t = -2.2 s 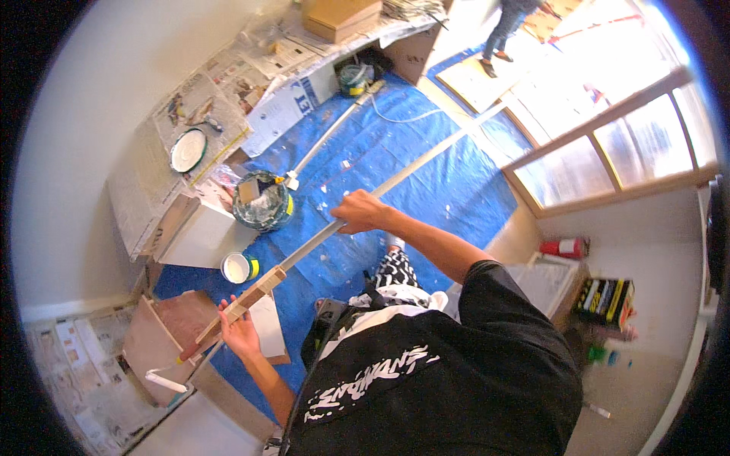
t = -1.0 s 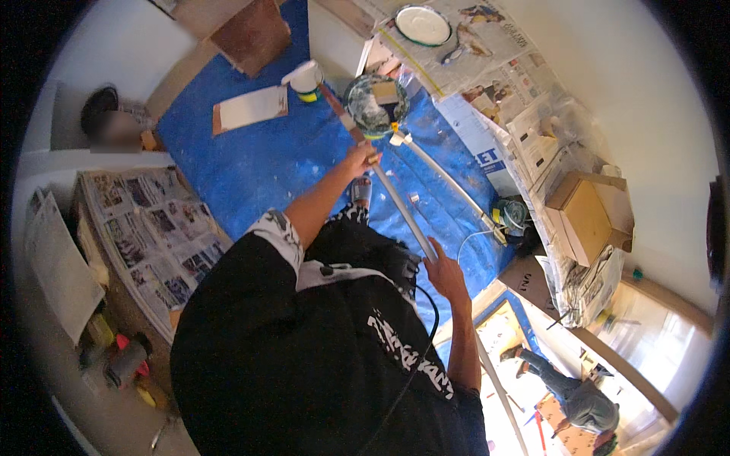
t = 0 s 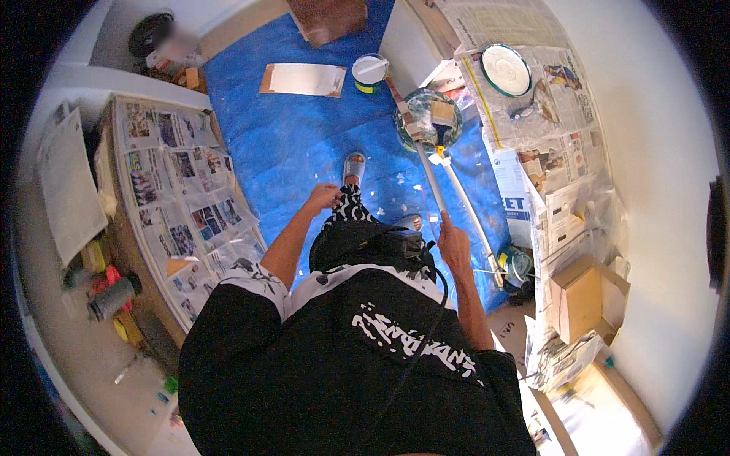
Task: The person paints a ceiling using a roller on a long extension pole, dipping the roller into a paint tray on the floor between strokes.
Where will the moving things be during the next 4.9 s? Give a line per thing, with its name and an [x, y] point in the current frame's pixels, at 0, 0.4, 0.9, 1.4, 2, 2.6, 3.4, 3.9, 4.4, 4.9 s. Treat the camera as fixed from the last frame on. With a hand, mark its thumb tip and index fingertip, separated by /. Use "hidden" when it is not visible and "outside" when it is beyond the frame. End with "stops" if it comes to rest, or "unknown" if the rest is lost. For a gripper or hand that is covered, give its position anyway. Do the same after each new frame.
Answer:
paint roller on long extension pole: [429, 173] [401, 152] [387, 144] [372, 149] [338, 172] [270, 141] [260, 165] [261, 148] [256, 167] [259, 165]
left hand: [338, 188]/[338, 188] [351, 143]/[350, 144] [356, 147]/[357, 149] [346, 154]/[345, 156] [253, 198]/[254, 196] [204, 166]/[207, 164] [193, 175]/[196, 172] [192, 173]/[195, 169] [195, 178]/[198, 174] [192, 186]/[195, 184]
right hand: [442, 228]/[444, 215] [414, 208]/[416, 198] [393, 200]/[397, 191] [373, 217]/[377, 204] [331, 250]/[338, 237] [265, 188]/[271, 179] [250, 240]/[257, 231] [254, 219]/[259, 209] [246, 244]/[251, 237] [250, 239]/[256, 232]

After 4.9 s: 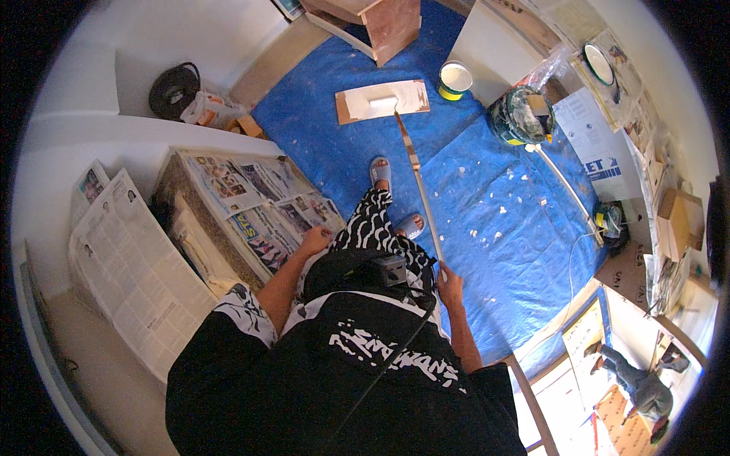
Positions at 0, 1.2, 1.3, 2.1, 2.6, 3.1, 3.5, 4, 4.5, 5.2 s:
paint roller on long extension pole: [423, 192] [421, 200] [422, 200] [416, 168] [415, 188] [416, 194] [415, 171] [415, 192] [423, 210] [421, 173]
right hand: [440, 272]/[441, 262] [442, 289]/[442, 281] [444, 288]/[443, 280] [441, 249]/[443, 242] [433, 268]/[434, 260] [437, 276]/[437, 267] [440, 250]/[440, 241] [434, 272]/[435, 262] [441, 297]/[442, 288] [439, 250]/[440, 242]

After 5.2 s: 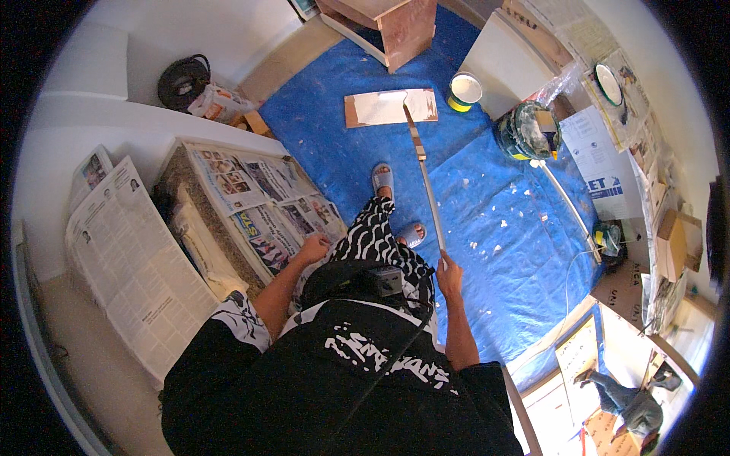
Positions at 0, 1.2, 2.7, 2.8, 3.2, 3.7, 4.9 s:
paint roller on long extension pole: [428, 182] [417, 182] [418, 180] [419, 178] [422, 197] [433, 211] [428, 208]
right hand: [441, 261]/[442, 252] [443, 260]/[444, 250] [439, 256]/[440, 248] [438, 253]/[439, 244] [438, 275]/[439, 267] [445, 291]/[445, 283] [443, 289]/[444, 281]

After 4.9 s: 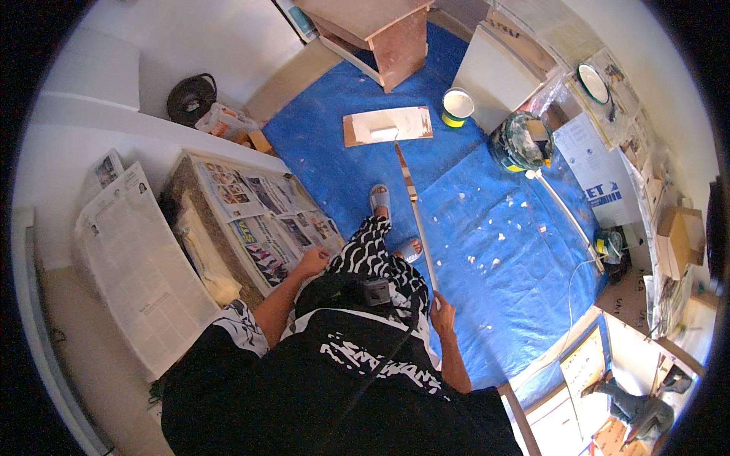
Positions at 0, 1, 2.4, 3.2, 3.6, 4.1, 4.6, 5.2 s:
paint roller on long extension pole: [417, 219] [417, 222] [409, 216] [406, 208] [413, 212] [415, 184] [416, 219] [405, 186]
right hand: [434, 298]/[434, 291] [434, 303]/[434, 295] [428, 295]/[430, 287] [425, 288]/[427, 280] [428, 292]/[430, 284] [432, 263]/[432, 256] [433, 306]/[434, 297] [427, 262]/[428, 254]

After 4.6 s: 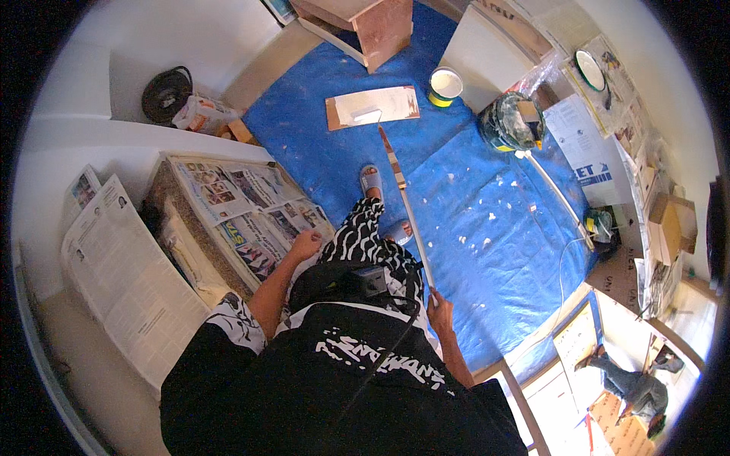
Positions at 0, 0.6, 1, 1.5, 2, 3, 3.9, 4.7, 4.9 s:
paint roller on long extension pole: [408, 207] [396, 174] [399, 197] [409, 188] [407, 194] [414, 216] [496, 187] [511, 161] [516, 163]
left hand: [320, 242]/[320, 238] [314, 250]/[314, 248] [320, 250]/[320, 246] [318, 252]/[319, 248] [319, 247]/[319, 242] [343, 231]/[341, 229] [494, 180]/[487, 187] [504, 164]/[500, 170] [512, 171]/[508, 177]
right hand: [431, 294]/[430, 286] [423, 251]/[423, 242] [426, 280]/[426, 271] [429, 270]/[430, 262] [426, 278]/[426, 270] [433, 303]/[433, 293] [500, 298]/[504, 283] [554, 248]/[553, 235] [558, 262]/[558, 247]

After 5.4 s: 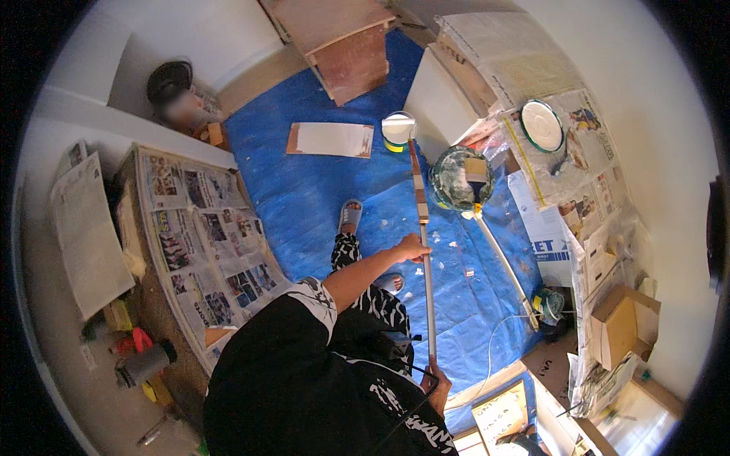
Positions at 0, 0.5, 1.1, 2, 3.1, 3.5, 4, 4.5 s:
paint roller on long extension pole: [424, 242] [357, 222] [322, 210] [319, 234] [323, 249] [328, 243] [326, 218] [333, 253]
left hand: [432, 251]/[424, 253] [370, 239]/[363, 228] [331, 247]/[331, 231] [327, 285]/[327, 286] [336, 285]/[338, 287] [343, 282]/[343, 283] [342, 258]/[340, 260] [345, 294]/[345, 291]
right hand: [426, 370]/[432, 355] [374, 334]/[376, 320] [314, 298]/[321, 283] [320, 372]/[328, 373] [325, 385]/[330, 388] [327, 377]/[332, 382] [333, 351]/[338, 356] [335, 387]/[339, 392]

